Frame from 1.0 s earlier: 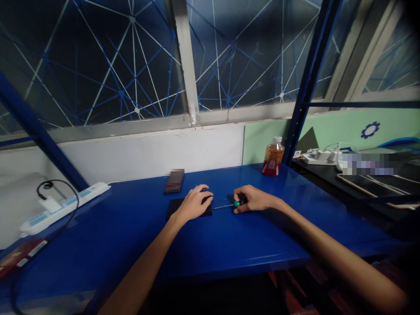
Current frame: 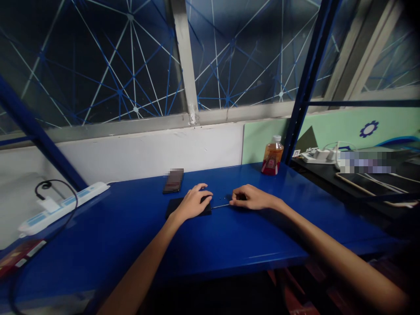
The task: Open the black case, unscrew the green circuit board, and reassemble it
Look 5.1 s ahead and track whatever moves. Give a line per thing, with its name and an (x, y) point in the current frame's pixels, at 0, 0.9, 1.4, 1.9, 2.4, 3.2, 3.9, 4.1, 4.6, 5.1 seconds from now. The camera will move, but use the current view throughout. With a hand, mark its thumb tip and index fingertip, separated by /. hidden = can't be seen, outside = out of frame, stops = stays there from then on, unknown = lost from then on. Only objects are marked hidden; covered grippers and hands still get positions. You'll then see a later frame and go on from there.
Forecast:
green and black screwdriver: (232, 204) (235, 204) (235, 204) (233, 202) (234, 198) (244, 185) stops
left hand: (211, 197)/(214, 196) (212, 197)/(213, 195) (212, 200)/(214, 200) (212, 200)/(214, 199) (212, 203)/(215, 201) (217, 201)/(218, 202) (221, 204)/(220, 203) (221, 208)/(221, 204) (222, 209)/(222, 202) (223, 210)/(223, 201)
right hand: (231, 204)/(237, 206) (235, 213)/(240, 207) (234, 209)/(241, 208) (232, 202)/(240, 207) (235, 199)/(243, 203) (242, 184)/(258, 190) (241, 186)/(257, 190) stops

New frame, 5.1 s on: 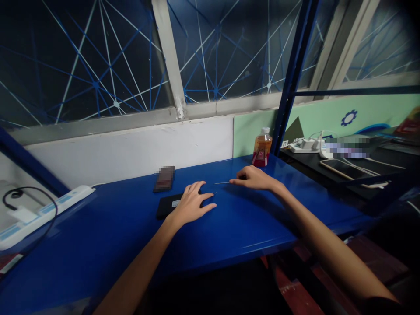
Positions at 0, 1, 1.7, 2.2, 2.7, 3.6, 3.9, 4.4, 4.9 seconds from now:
green and black screwdriver: (231, 181) (230, 187) (228, 185) (235, 190) stops
black case shell: (175, 212) (186, 206) (187, 204) (186, 205) (184, 194) stops
black case plate with green circuit board: (175, 204) (186, 200) (187, 197) (185, 198) (185, 202) (186, 203) (187, 204) stops
left hand: (215, 205)/(214, 196) (195, 211)/(196, 191) (185, 207)/(187, 193) (184, 212)/(183, 197) (185, 212)/(183, 198) (186, 215)/(180, 197) (186, 216)/(181, 197) (187, 218)/(180, 199) (188, 221)/(180, 200)
right hand: (231, 182)/(247, 185) (228, 190)/(238, 189) (226, 176)/(229, 174) (197, 203)/(197, 190) (199, 209)/(195, 197) (201, 212)/(197, 194) (201, 212)/(196, 195) (202, 214)/(198, 198) (202, 217)/(196, 195)

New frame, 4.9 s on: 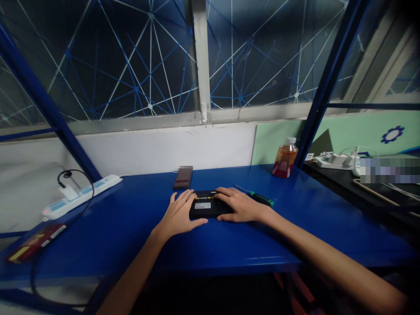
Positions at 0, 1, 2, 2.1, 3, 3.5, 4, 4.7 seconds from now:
black case plate with green circuit board: (205, 207) (208, 212) (208, 209) (207, 210) (209, 214) (208, 211) (208, 211) (209, 220)
left hand: (205, 220)/(198, 200) (206, 226)/(197, 208) (206, 221)/(199, 203) (206, 221)/(199, 203) (204, 231)/(199, 209) (204, 220)/(200, 210) (197, 203)/(199, 199) (199, 206)/(199, 208)
right hand: (220, 219)/(214, 196) (222, 229)/(215, 203) (223, 223)/(215, 199) (223, 223)/(215, 199) (224, 229)/(216, 206) (221, 226)/(215, 206) (220, 202)/(217, 197) (220, 207)/(223, 208)

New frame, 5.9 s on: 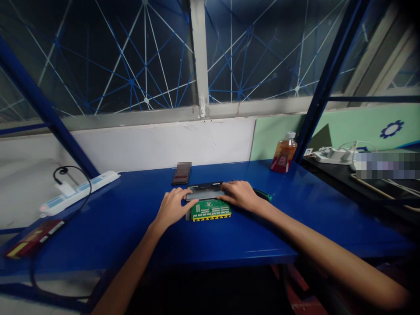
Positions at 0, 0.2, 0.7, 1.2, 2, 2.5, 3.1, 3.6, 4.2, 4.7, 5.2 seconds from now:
green and black screwdriver: (259, 192) (259, 192) (250, 188) (241, 169) (225, 160) (222, 168) (226, 167) (229, 167) stops
left hand: (196, 200)/(192, 195) (196, 200)/(193, 196) (194, 197)/(191, 192) (203, 178)/(204, 171) (220, 185)/(223, 187) (223, 192)/(225, 194) (222, 193)/(224, 196) (224, 194)/(227, 194) (224, 194)/(225, 194) (225, 193)/(228, 192) (223, 192)/(226, 191)
right hand: (219, 197)/(224, 191) (219, 195)/(223, 188) (247, 193)/(257, 190) (240, 174)/(240, 175) (222, 163)/(224, 145) (223, 175)/(219, 155) (223, 175)/(218, 159) (218, 175)/(218, 162) stops

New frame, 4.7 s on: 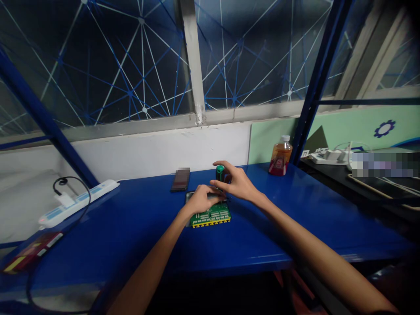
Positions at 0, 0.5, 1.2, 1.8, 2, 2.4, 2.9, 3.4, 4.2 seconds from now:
right hand: (213, 183)/(214, 167) (213, 184)/(213, 169) (214, 184)/(213, 171) (213, 183)/(213, 171) (213, 183)/(213, 172) (213, 183)/(213, 172) (213, 184)/(212, 173) stops

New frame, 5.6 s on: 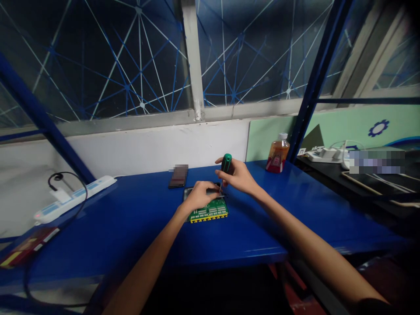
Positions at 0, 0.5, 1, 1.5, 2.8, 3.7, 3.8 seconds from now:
green and black screwdriver: (224, 171) (247, 152) (232, 162) (212, 182) (205, 185) stops
left hand: (220, 193)/(223, 193) (233, 192)/(231, 192) (214, 179)/(216, 179) (207, 197)/(208, 200) (209, 210)/(209, 208) stops
right hand: (218, 172)/(217, 164) (238, 152)/(239, 148) (221, 166)/(225, 161) (201, 190)/(211, 189) (200, 195)/(210, 192) (200, 197)/(200, 183) (200, 197)/(200, 184)

